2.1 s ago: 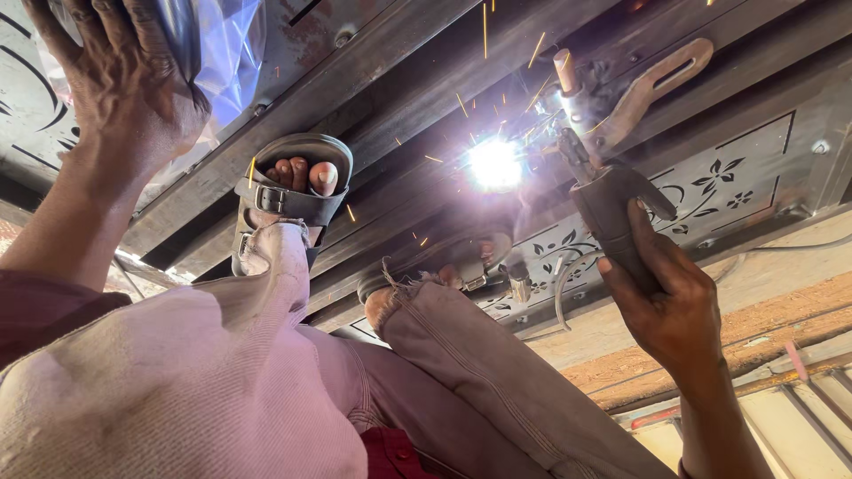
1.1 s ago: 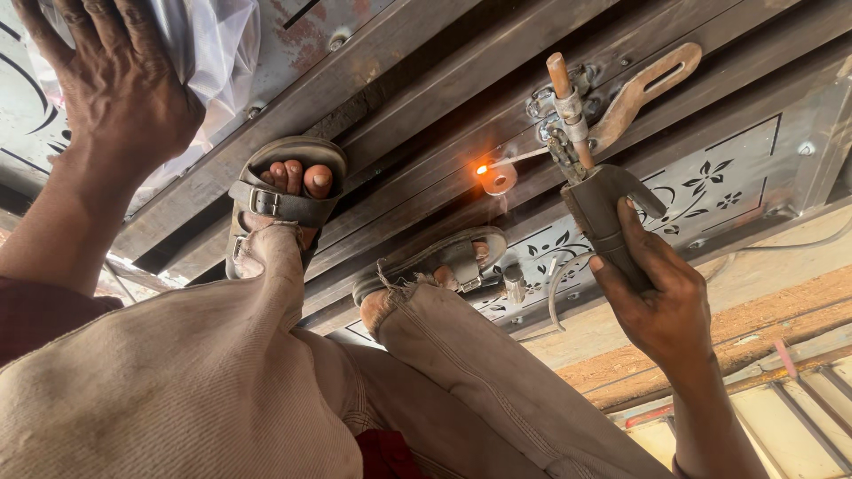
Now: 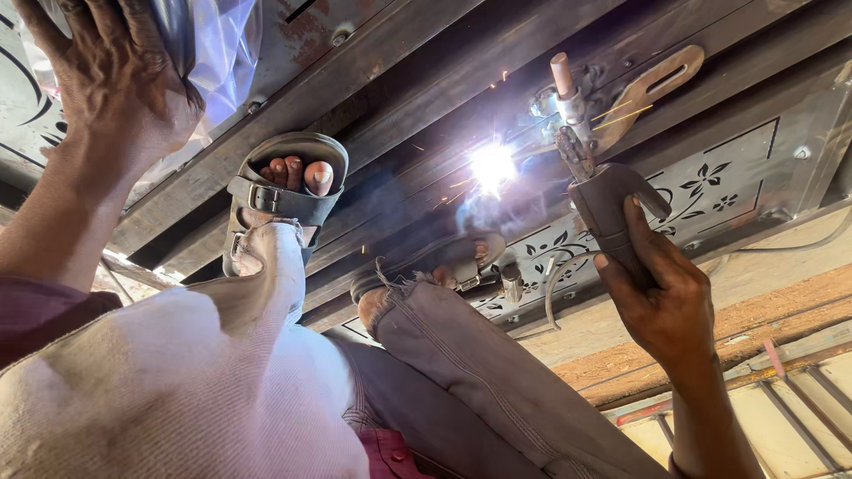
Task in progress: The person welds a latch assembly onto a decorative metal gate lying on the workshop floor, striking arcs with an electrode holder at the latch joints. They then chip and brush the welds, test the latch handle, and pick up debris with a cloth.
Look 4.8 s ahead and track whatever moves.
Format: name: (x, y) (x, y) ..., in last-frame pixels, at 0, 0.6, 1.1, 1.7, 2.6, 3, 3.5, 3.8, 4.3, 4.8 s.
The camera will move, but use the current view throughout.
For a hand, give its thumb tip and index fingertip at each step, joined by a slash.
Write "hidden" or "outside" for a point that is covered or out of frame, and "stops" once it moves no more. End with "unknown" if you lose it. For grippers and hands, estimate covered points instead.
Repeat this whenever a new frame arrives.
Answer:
welding electrode holder: (610, 218) (608, 217) (608, 218) (609, 216) (611, 214) (624, 209) (609, 213) (610, 212) (610, 209) (630, 315)
left hand: (153, 77)/outside (160, 64)/outside (169, 59)/outside (167, 63)/outside (151, 74)/outside (179, 73)/outside (170, 73)/outside (156, 76)/outside (192, 51)/outside (122, 44)/outside
right hand: (600, 259)/(629, 199) (599, 259)/(630, 198) (597, 258)/(628, 198) (599, 257)/(630, 195) (599, 254)/(632, 195) (612, 255)/(652, 192) (599, 252)/(631, 189) (599, 253)/(630, 189) (608, 256)/(633, 188) (601, 347)/(658, 317)

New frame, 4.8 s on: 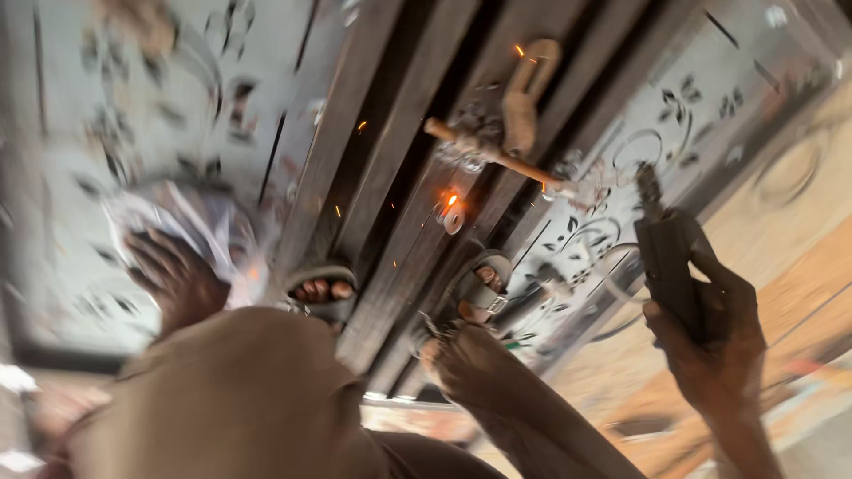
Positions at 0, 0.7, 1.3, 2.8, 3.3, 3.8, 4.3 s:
welding electrode holder: (668, 269) (514, 294) (476, 274) (462, 285) (472, 278) (460, 272) (458, 271)
left hand: (212, 255)/(150, 229) (155, 211)/(75, 156) (306, 368)/(335, 280) (360, 313)/(357, 241) (340, 314)/(342, 243) (348, 310)/(341, 236) (343, 315)/(350, 238)
right hand: (654, 313)/(699, 258) (503, 330)/(526, 297) (461, 305)/(488, 270) (456, 309)/(482, 274) (454, 306)/(482, 277) (443, 305)/(473, 269) (444, 303)/(470, 268)

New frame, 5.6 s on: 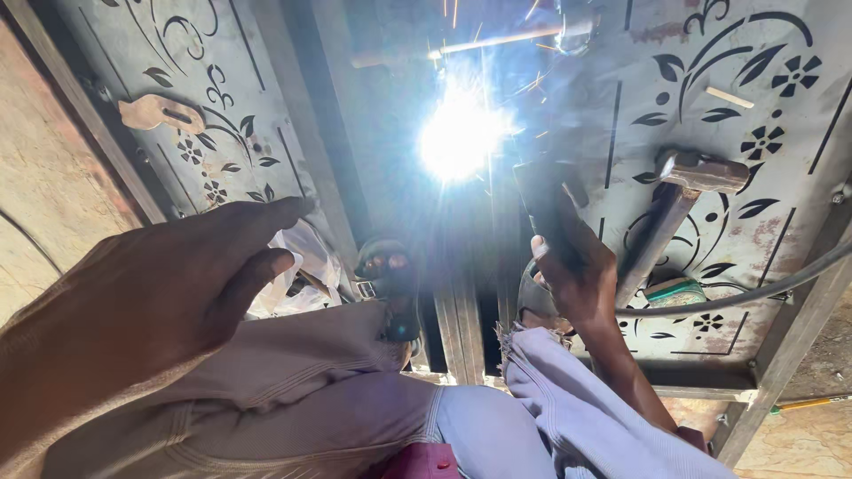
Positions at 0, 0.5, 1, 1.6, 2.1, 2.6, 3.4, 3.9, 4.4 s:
welding electrode holder: (547, 208) (545, 204) (538, 196) (534, 194) (531, 191) (525, 186) (522, 188) (518, 186) (515, 186)
left hand: (283, 271)/(292, 203) (274, 267)/(291, 202) (280, 261)/(285, 207) (275, 263)/(285, 204) (277, 262)/(281, 205) (269, 265)/(273, 208) (250, 258)/(250, 209) (253, 259)/(254, 205) (253, 261)/(259, 202)
right hand: (539, 242)/(562, 188) (534, 238)/(546, 209) (530, 233)/(556, 183) (530, 230)/(552, 180) (527, 229)/(551, 178) (523, 224)/(545, 175) (509, 232)/(536, 179) (508, 228)/(534, 175) (507, 223)/(532, 172)

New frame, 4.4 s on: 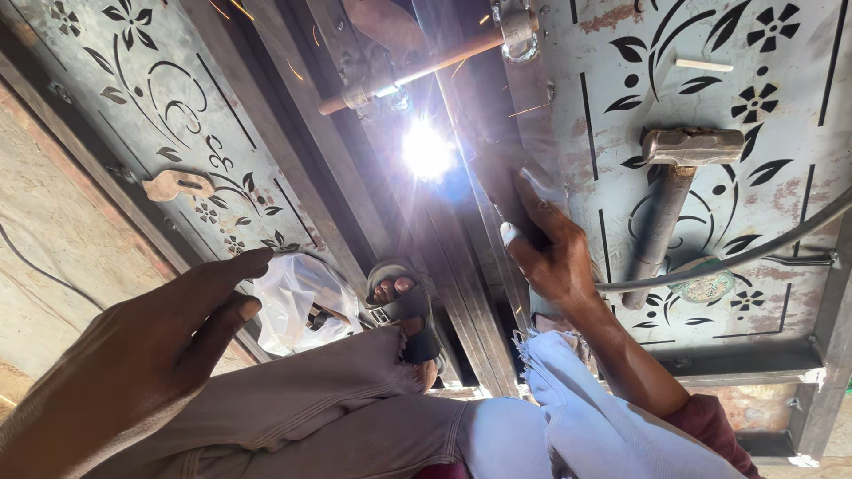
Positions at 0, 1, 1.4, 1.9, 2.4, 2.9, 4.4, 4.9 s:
welding electrode holder: (509, 192) (509, 185) (630, 142) (696, 167) (627, 147) (644, 138) (559, 116) (554, 115)
slotted latch handle with bolt: (382, 21) (382, 21) (382, 21) (426, 15) (397, 3) (453, 124) (417, 150) (417, 150)
left hand: (258, 310)/(258, 254) (263, 294)/(272, 241) (248, 43)/(259, 53) outside outside (472, 194)/(458, 185) (483, 394)/(458, 408) (461, 405)/(444, 412)
right hand: (507, 230)/(523, 175) (507, 223)/(525, 169) (604, 197)/(653, 142) (669, 214)/(680, 183) (615, 175)/(625, 154) (632, 173)/(634, 157) (551, 153)/(573, 116) (552, 153)/(565, 114)

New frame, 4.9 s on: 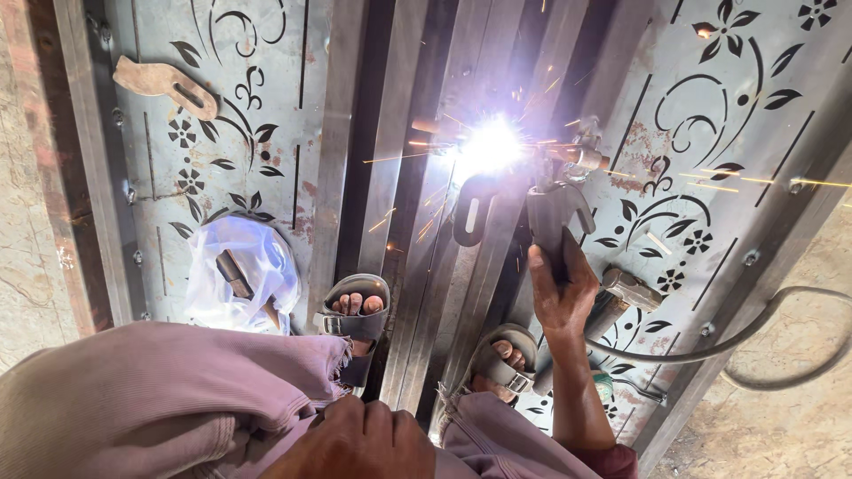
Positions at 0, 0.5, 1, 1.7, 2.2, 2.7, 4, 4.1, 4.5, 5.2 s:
left hand: (393, 442)/(378, 445) (398, 443)/(374, 446) (387, 438)/(371, 442) (388, 435)/(364, 439) (384, 437)/(361, 440) (382, 434)/(360, 436) (373, 443)/(352, 437) (373, 444)/(352, 438) (368, 441)/(350, 439) (362, 437)/(341, 435)

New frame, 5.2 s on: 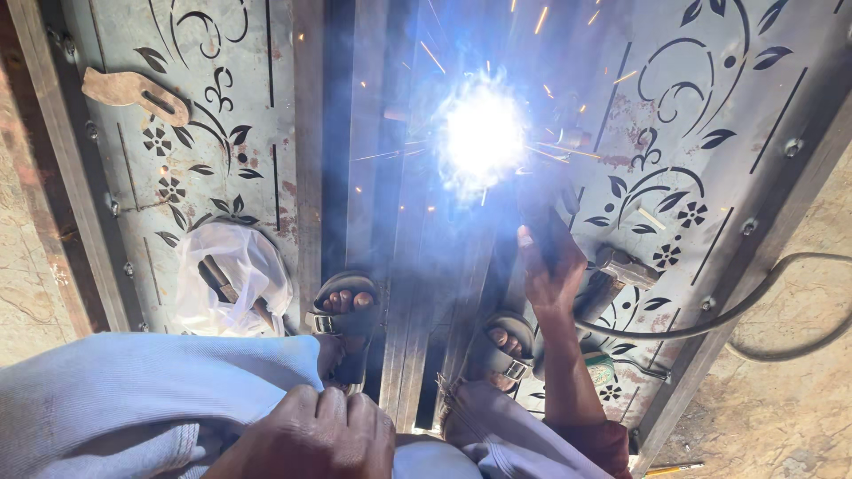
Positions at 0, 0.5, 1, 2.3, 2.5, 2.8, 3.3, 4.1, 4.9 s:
left hand: (358, 434)/(336, 433) (368, 430)/(339, 431) (358, 422)/(330, 425) (351, 410)/(326, 414) (343, 409)/(322, 412) (348, 410)/(323, 416) (348, 415)/(319, 423) (341, 414)/(318, 415) (338, 416)/(323, 406)

